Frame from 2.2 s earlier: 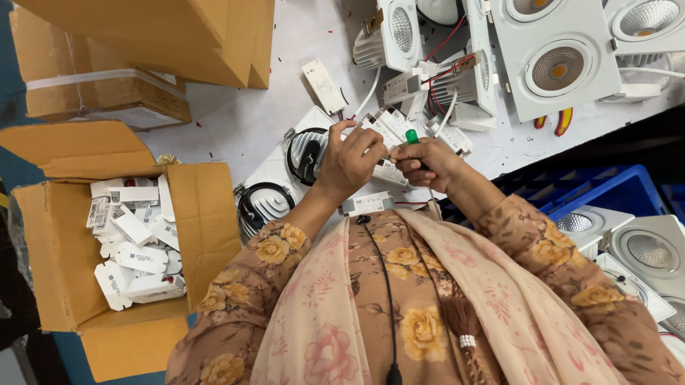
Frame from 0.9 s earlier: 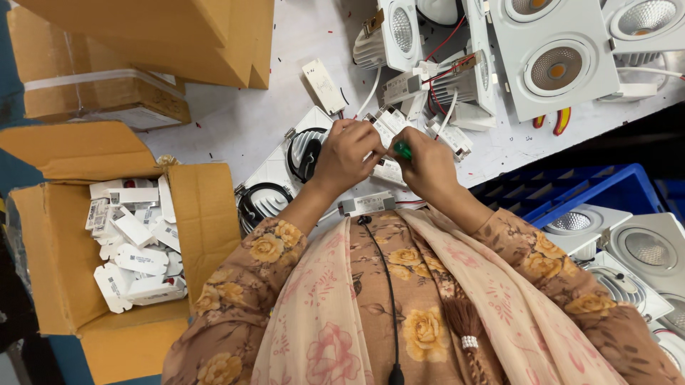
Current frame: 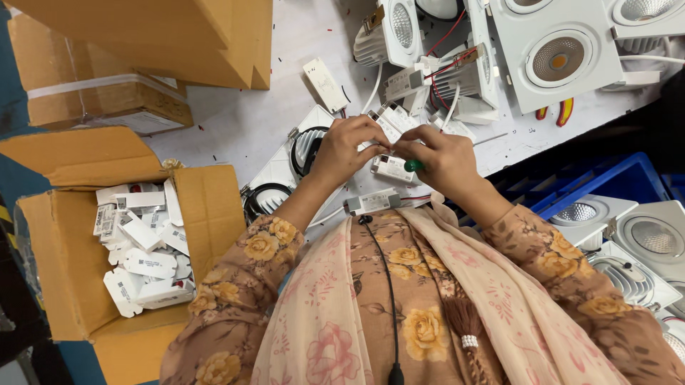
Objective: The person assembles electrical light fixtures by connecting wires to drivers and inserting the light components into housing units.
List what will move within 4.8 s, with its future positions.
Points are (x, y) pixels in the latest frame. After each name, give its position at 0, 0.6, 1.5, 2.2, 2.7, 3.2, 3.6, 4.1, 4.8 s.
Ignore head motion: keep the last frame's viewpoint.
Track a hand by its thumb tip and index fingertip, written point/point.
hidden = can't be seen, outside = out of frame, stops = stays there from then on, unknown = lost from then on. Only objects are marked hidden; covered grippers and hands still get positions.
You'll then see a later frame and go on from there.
green-handled screwdriver: (420, 164) (419, 147) (408, 166) (419, 155) (453, 157) (420, 158) (415, 159) (411, 161) (408, 163)
right hand: (408, 158)/(394, 146) (398, 150)/(401, 153) (403, 162)/(394, 154) (403, 157)/(404, 164) (431, 154)/(425, 159) (394, 157)/(396, 139) (394, 158)/(394, 149) (405, 159)/(397, 151) (396, 160)/(399, 154)

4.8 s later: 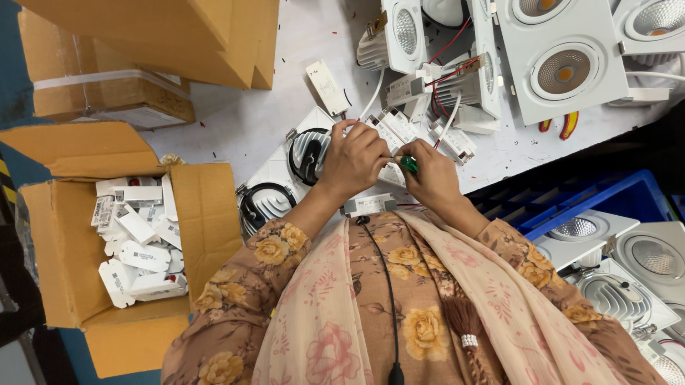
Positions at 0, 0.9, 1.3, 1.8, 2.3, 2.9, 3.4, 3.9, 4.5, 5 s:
green-handled screwdriver: (411, 165) (425, 169) (414, 158) (419, 148) (428, 161) (416, 153) (445, 150) (424, 154) (486, 163) (467, 167)
left hand: (389, 159)/(383, 156) (389, 151)/(386, 148) (390, 156)/(380, 152) (382, 140)/(382, 145) (391, 147)/(388, 143) (394, 148)/(384, 145) (396, 147)/(388, 139) (393, 153)/(390, 144) (373, 155)/(376, 156) (367, 153)/(371, 153)
right hand: (398, 161)/(402, 155) (408, 163)/(401, 147) (403, 156)/(404, 148) (400, 147)/(403, 158) (405, 157)/(406, 140) (404, 149)/(405, 146) (420, 145)/(417, 159) (402, 151)/(404, 147) (510, 151)/(472, 167) (487, 164)/(454, 176)

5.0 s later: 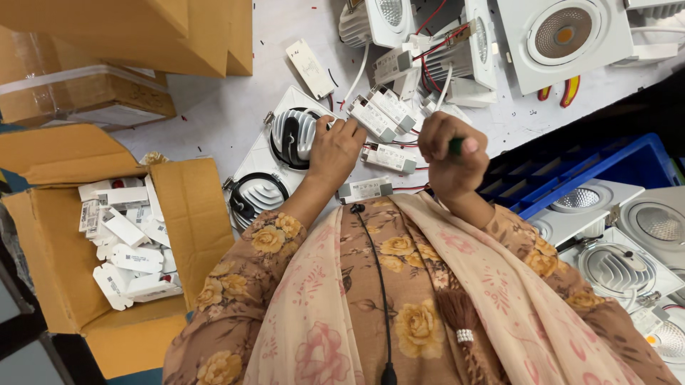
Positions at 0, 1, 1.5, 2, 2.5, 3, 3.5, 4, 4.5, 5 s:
green-handled screwdriver: (454, 145) (435, 148) (431, 157) (433, 161) (433, 162) (433, 171) (428, 176) (426, 174) (424, 173) (468, 167)
right hand: (474, 142)/(442, 156) (449, 142)/(427, 159) (445, 156)/(430, 168) (447, 160)/(432, 171) (446, 161)/(432, 172) (440, 172)/(432, 180) (433, 179)/(427, 183) (432, 175)/(427, 181) (432, 173)/(425, 181) (486, 170)/(455, 177)

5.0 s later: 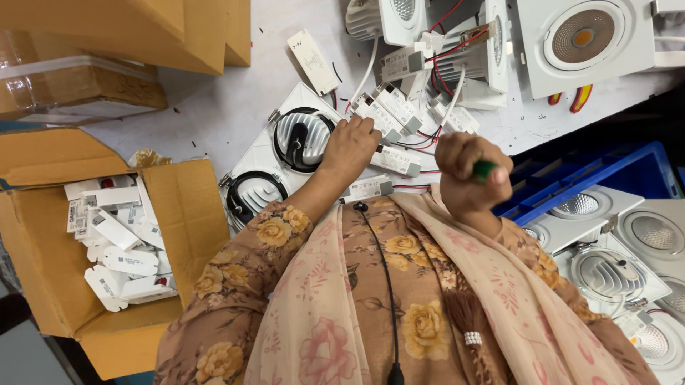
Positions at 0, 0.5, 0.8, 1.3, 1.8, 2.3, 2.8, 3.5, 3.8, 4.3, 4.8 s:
green-handled screwdriver: (479, 169) (452, 159) (449, 159) (451, 156) (454, 157) (447, 160) stops
right hand: (499, 173)/(465, 178) (468, 156)/(442, 167) (467, 157)/(441, 168) (471, 153)/(444, 165) (473, 155)/(445, 164) (466, 157)/(441, 168) (458, 152)/(439, 167) stops

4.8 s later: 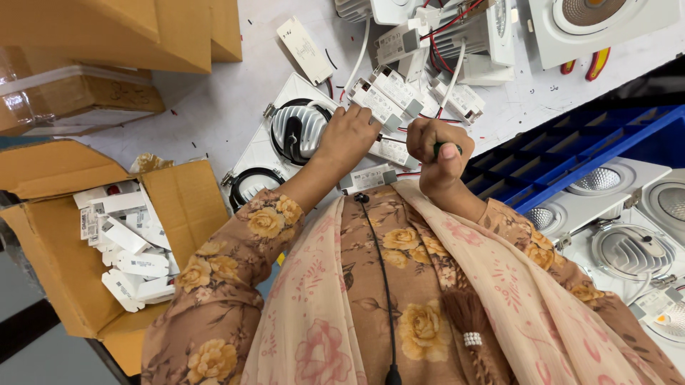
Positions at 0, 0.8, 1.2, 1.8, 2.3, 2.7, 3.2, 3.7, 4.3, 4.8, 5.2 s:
green-handled screwdriver: (436, 149) (434, 150) (434, 154) (549, 129) (455, 145) (430, 118) (408, 96) (427, 91) stops
white LED driver with grey ends: (393, 152) (392, 152) (391, 153) (392, 150) (386, 152) (386, 152) (386, 152) (395, 151) (404, 149) (407, 143) (370, 124)
plain off-white driver box: (305, 50) (305, 50) (305, 50) (305, 50) (305, 50) (305, 50) (305, 50) (306, 50) (287, 11) (310, 4) (310, 4)
white twin downlight with black rings: (278, 164) (278, 164) (278, 164) (278, 164) (278, 164) (278, 164) (278, 164) (278, 164) (278, 164) (293, 155) (290, 159)
left hand: (368, 131)/(371, 128) (368, 130)/(371, 128) (375, 131)/(373, 131) (361, 135)/(375, 126) (322, 166)/(322, 157) (307, 124)/(303, 118) (312, 87)/(303, 84) (315, 89)/(302, 52) (298, 31)/(264, 3) (336, 146)/(330, 95) (315, 130)/(302, 98)
right hand: (449, 146)/(434, 159) (447, 147)/(434, 160) (447, 151)/(435, 163) (587, 124)/(524, 136) (448, 151)/(446, 139) (429, 124)/(430, 113) (416, 117)/(408, 97) (420, 153)/(419, 136) (411, 167)/(411, 156) stops

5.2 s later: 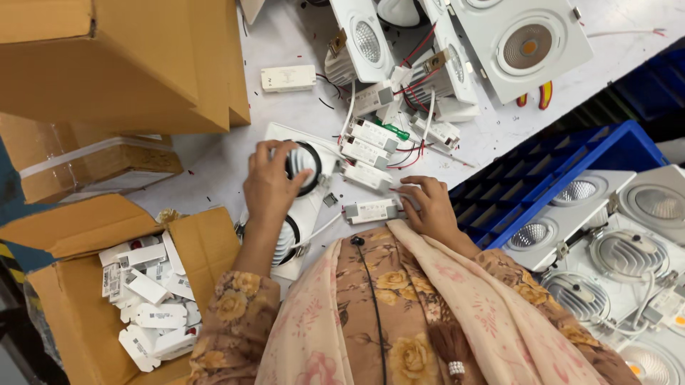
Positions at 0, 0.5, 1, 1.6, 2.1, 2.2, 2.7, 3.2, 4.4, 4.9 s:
white LED driver with grey ends: (368, 176) (368, 176) (368, 176) (368, 176) (368, 176) (368, 176) (368, 176) (368, 176) (351, 169) (341, 162)
white twin downlight with black rings: (288, 204) (272, 194) stops
small grey terminal cover: (331, 200) (346, 190) (360, 181) (381, 178) (377, 193) (374, 193) (370, 196) (369, 196) (349, 165) hidden
left hand: (310, 174)/(295, 147) (340, 190)/(337, 172) (355, 181)/(354, 177) (332, 142)/(332, 138) (332, 138)/(331, 137) (327, 139)/(328, 138) (330, 142)/(330, 142) (331, 141)/(335, 139) (330, 154)/(331, 155) (338, 157)/(338, 141)
right hand: (402, 201)/(399, 190) (406, 206)/(404, 196) (378, 187)/(369, 177) (386, 180)/(384, 171) (383, 199)/(382, 189) (380, 201)/(378, 190) (374, 204)/(374, 193) (371, 203)/(373, 193) (354, 174)/(355, 159) (344, 165)/(343, 151)

